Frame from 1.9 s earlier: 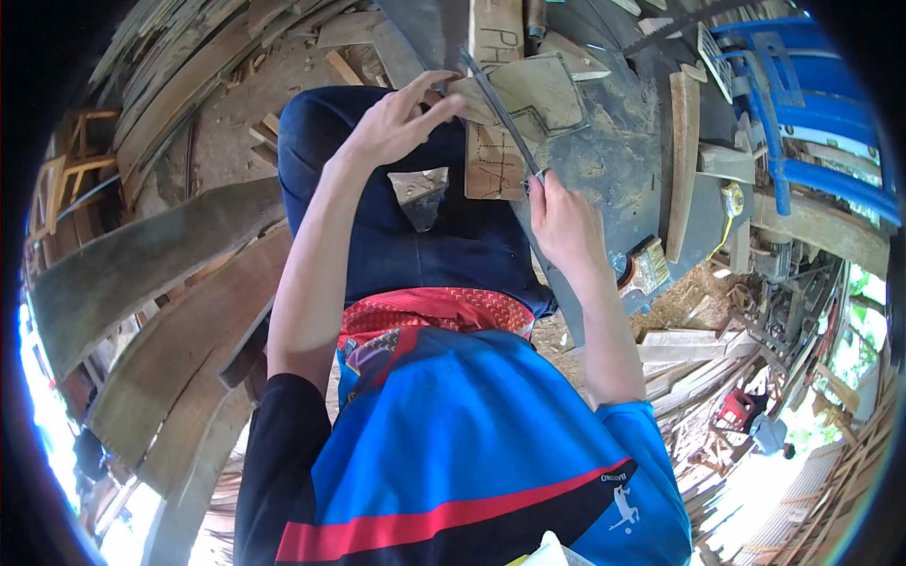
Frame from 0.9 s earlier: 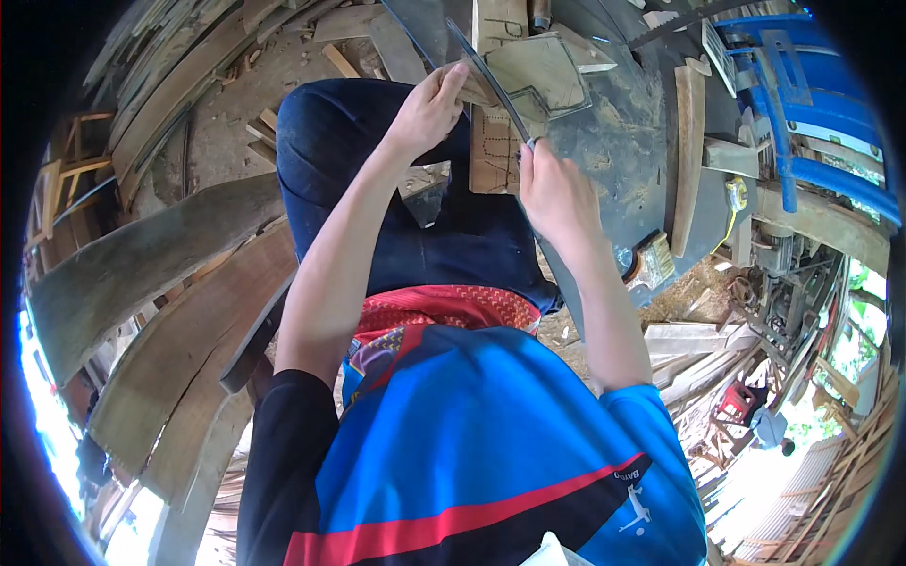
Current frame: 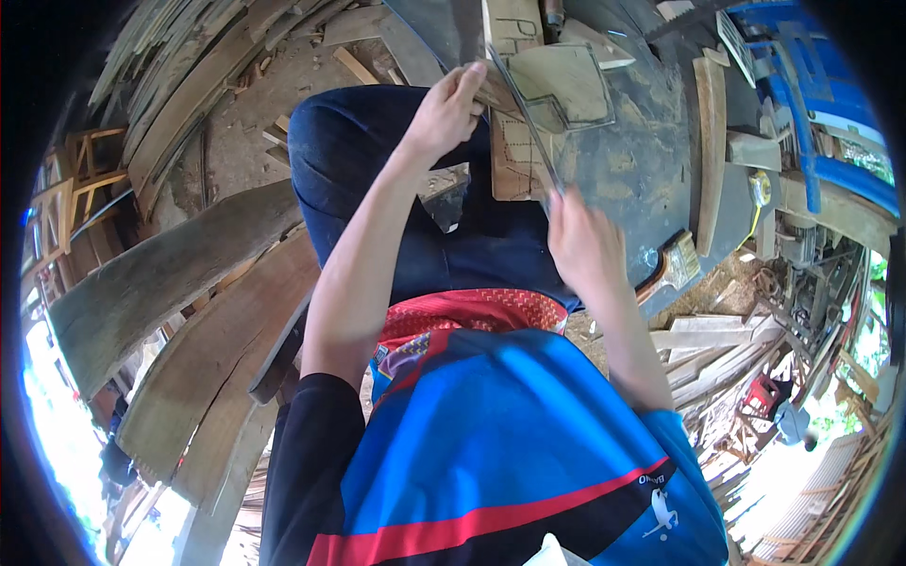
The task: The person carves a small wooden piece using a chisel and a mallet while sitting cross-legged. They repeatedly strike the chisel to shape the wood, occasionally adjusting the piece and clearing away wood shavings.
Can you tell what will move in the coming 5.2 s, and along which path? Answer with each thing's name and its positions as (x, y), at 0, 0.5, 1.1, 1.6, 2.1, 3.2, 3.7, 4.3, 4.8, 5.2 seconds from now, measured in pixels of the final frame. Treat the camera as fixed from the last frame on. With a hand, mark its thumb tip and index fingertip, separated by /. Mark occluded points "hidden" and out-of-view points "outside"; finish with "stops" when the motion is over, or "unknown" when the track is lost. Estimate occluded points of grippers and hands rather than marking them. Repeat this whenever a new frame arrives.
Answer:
long metal file with dark handle: (528, 122) (527, 103) (512, 93) (536, 126) (568, 88) (561, 98) (595, 126) (522, 101) (503, 86) (532, 123)
shaped wooden piece with marker outline: (551, 88) (554, 75) (544, 68) (558, 112) (560, 71) (579, 82) (522, 72) (547, 80) stops
left hand: (480, 62)/(490, 77) (482, 61)/(480, 70) (470, 45)/(473, 57) (500, 74)/(494, 81) (501, 80)/(474, 58) (527, 99)/(495, 67) (456, 65)/(455, 74) (480, 77)/(485, 92) (480, 76)/(490, 95) (482, 84)/(486, 101)
right hand: (552, 196)/(564, 211) (543, 168)/(551, 180) (535, 165)/(542, 167) (554, 183)/(564, 193) (579, 186)/(581, 193) (571, 189)/(579, 205) (595, 211)/(594, 224) (548, 161)/(559, 174) (540, 142)/(555, 158) (565, 176)/(574, 190)

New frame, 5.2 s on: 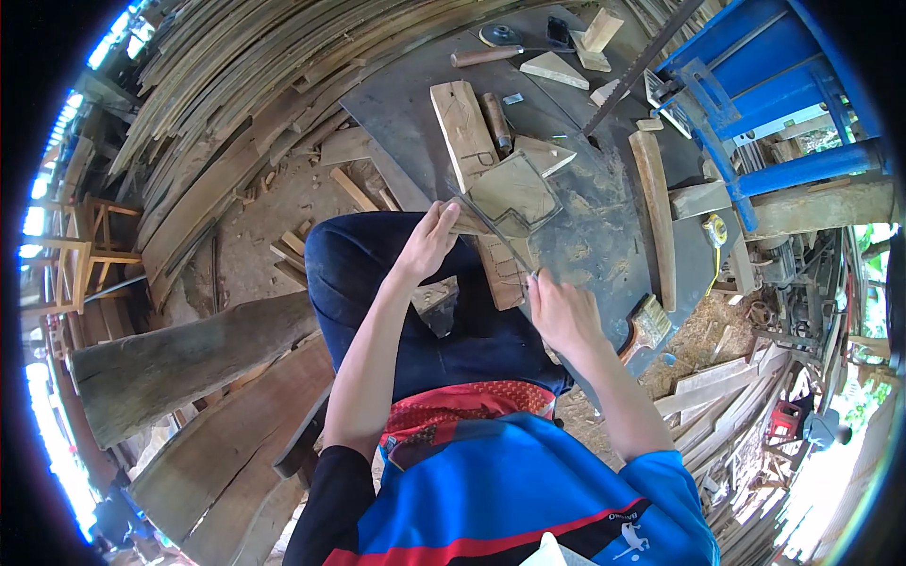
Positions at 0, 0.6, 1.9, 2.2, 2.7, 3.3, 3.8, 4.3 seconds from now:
long metal file with dark handle: (495, 235) (486, 218) (517, 243) (514, 237) (515, 230) (511, 222) (513, 233) (514, 234)
shaped wooden piece with marker outline: (508, 198) (493, 180) (525, 204) (514, 200) (502, 214) stops
left hand: (453, 206)/(459, 220) (436, 191)/(446, 195) (480, 211)/(477, 224) (460, 217)/(435, 208) outside (286, 508)/(378, 423) (459, 234)/(451, 233) (456, 224)/(449, 226)
right hand: (528, 274)/(539, 285) (516, 259)/(527, 265) (549, 292)/(560, 302) (549, 284)/(560, 295) (544, 288)/(557, 300) stops

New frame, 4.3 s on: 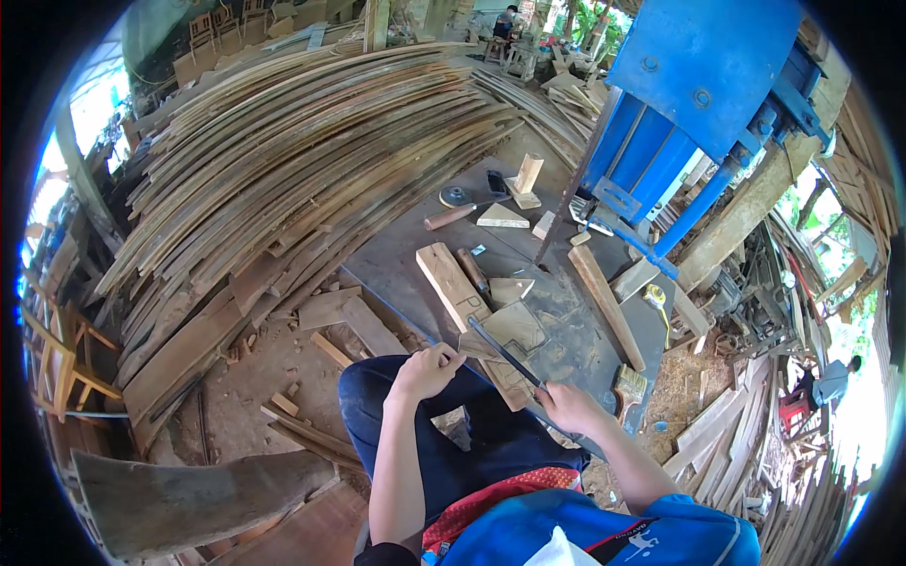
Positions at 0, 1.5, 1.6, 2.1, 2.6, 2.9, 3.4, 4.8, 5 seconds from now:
long metal file with dark handle: (507, 355) (500, 352) (498, 352) (505, 352) (492, 347) (485, 342) (487, 342) (496, 353) (499, 355)
shaped wooden piece with marker outline: (508, 331) (522, 323) (523, 321) (535, 319) (529, 318) (524, 318) (528, 322) stops
left hand: (462, 356)/(454, 361) (468, 335)/(463, 346) (467, 338)/(456, 340) (477, 358)/(461, 331) stops
right hand: (538, 391)/(550, 399) (532, 388)/(541, 400) (529, 388)/(540, 399) (545, 385)/(554, 389) (530, 378)/(540, 382) (526, 376)/(535, 377) (521, 375)/(533, 381) (530, 388)/(542, 394) (536, 392)/(548, 397)

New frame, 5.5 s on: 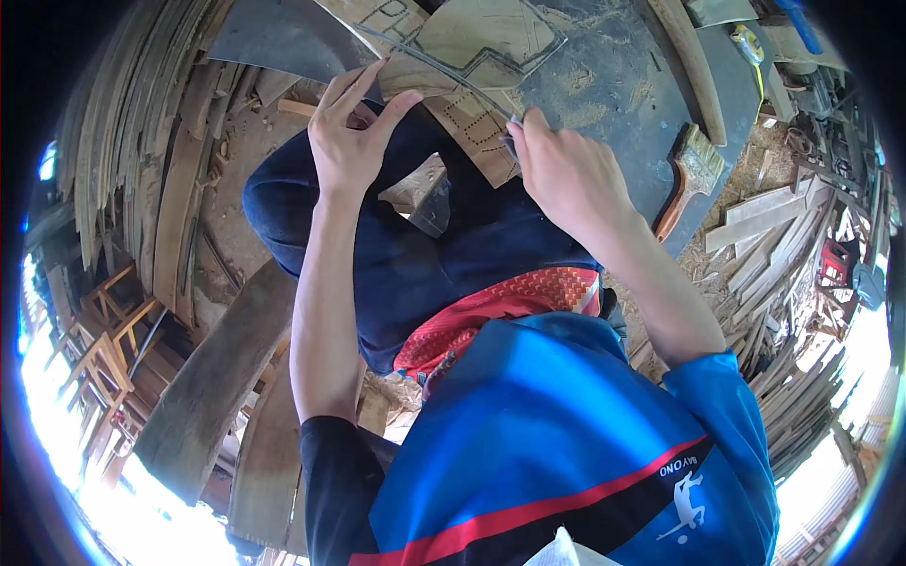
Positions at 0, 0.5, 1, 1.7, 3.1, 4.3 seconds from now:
long metal file with dark handle: (444, 71) (455, 72) (441, 64) (443, 69) (494, 96) (425, 49)
shaped wooden piece with marker outline: (481, 42) (484, 44) (473, 37) (470, 38) (496, 58) (482, 43)
left hand: (419, 96)/(383, 62) (425, 98)/(393, 64) (417, 96)/(382, 63) (407, 91)/(374, 59) (441, 104)/(395, 65) (423, 92)/(385, 58)
right hand: (511, 134)/(540, 142) (523, 135)/(547, 143) (520, 137)/(546, 144) (519, 144)/(543, 153) (544, 161)/(561, 163) (491, 102)/(517, 120)

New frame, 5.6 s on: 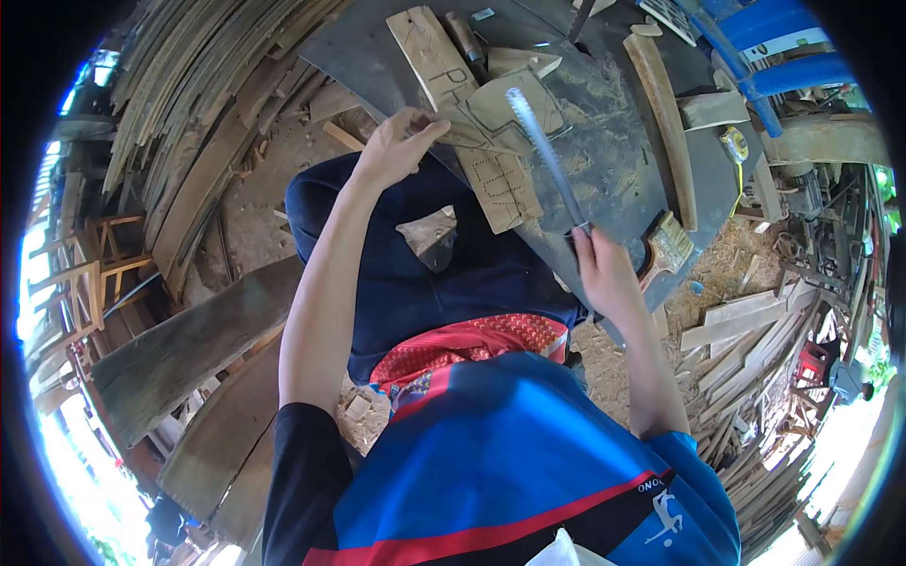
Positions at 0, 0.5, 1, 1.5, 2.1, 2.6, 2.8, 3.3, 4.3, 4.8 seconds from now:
long metal file with dark handle: (548, 158) (537, 131) (546, 85) (514, 100) (495, 88) (489, 96) (494, 98) (500, 100) (520, 115) (535, 140)
shaped wooden piece with marker outline: (505, 113) (530, 104) (549, 116) (545, 115) (545, 116) (532, 97) (538, 95) (548, 107) (565, 129) (568, 139)
left hand: (446, 122)/(432, 131) (483, 115)/(459, 111) (499, 136)/(479, 114) (503, 145)/(484, 129) (502, 139)/(480, 125) (491, 123)/(470, 123) (489, 119)/(473, 121) (500, 120)/(481, 122) (511, 124)/(491, 117) (515, 130)/(494, 125)
right hand: (577, 231)/(580, 243) (566, 210)/(571, 223) (549, 168)/(551, 182) (529, 180)/(540, 196) (525, 160)/(540, 173) (516, 137)/(533, 150) (519, 135)/(537, 145) (526, 146)/(544, 156) (539, 168)/(552, 174) (554, 213)/(565, 216)

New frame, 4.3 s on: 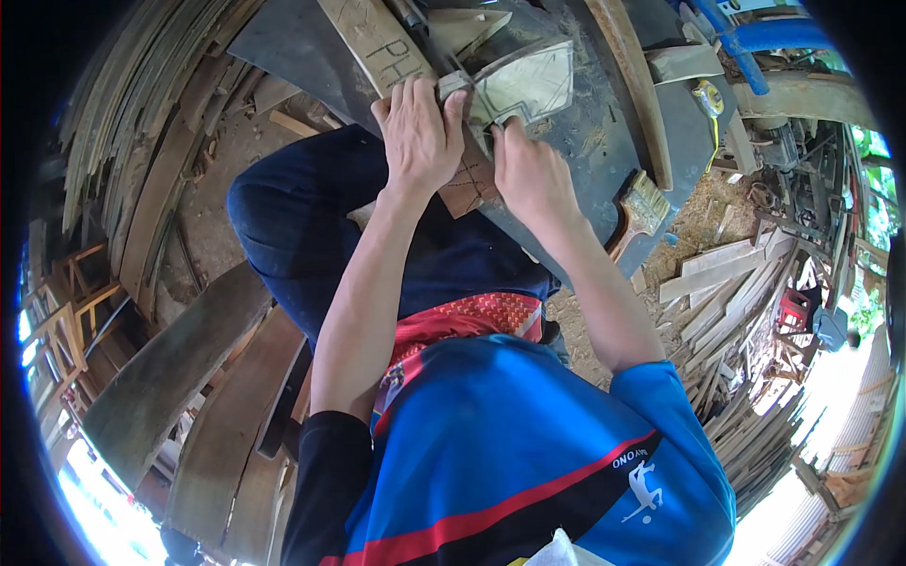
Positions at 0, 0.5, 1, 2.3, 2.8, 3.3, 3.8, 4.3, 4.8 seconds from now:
long metal file with dark handle: (467, 78) (487, 103) (568, 175) (392, 121) (424, 129) (514, 164) (523, 141) (512, 139) (502, 157)
shaped wooden piece with marker outline: (520, 88) (523, 98) (506, 80) (446, 109) (449, 102) (446, 99) (436, 112) (443, 116) (436, 117)
left hand: (458, 88)/(435, 84) (463, 95)/(440, 92) (455, 91)/(435, 95) (358, 119)/(381, 138) (361, 116)/(381, 125) (360, 115)/(387, 131) (424, 176)/(412, 205) (451, 52)/(445, 40) (435, 33)/(406, 21)
right hand: (493, 133)/(508, 138) (515, 180)/(527, 181) (585, 250)/(589, 256) (444, 174)/(470, 177) (475, 186)/(501, 192) (555, 228)/(566, 237) (556, 216)/(561, 224) (547, 229)/(556, 235) (544, 228)/(559, 236)

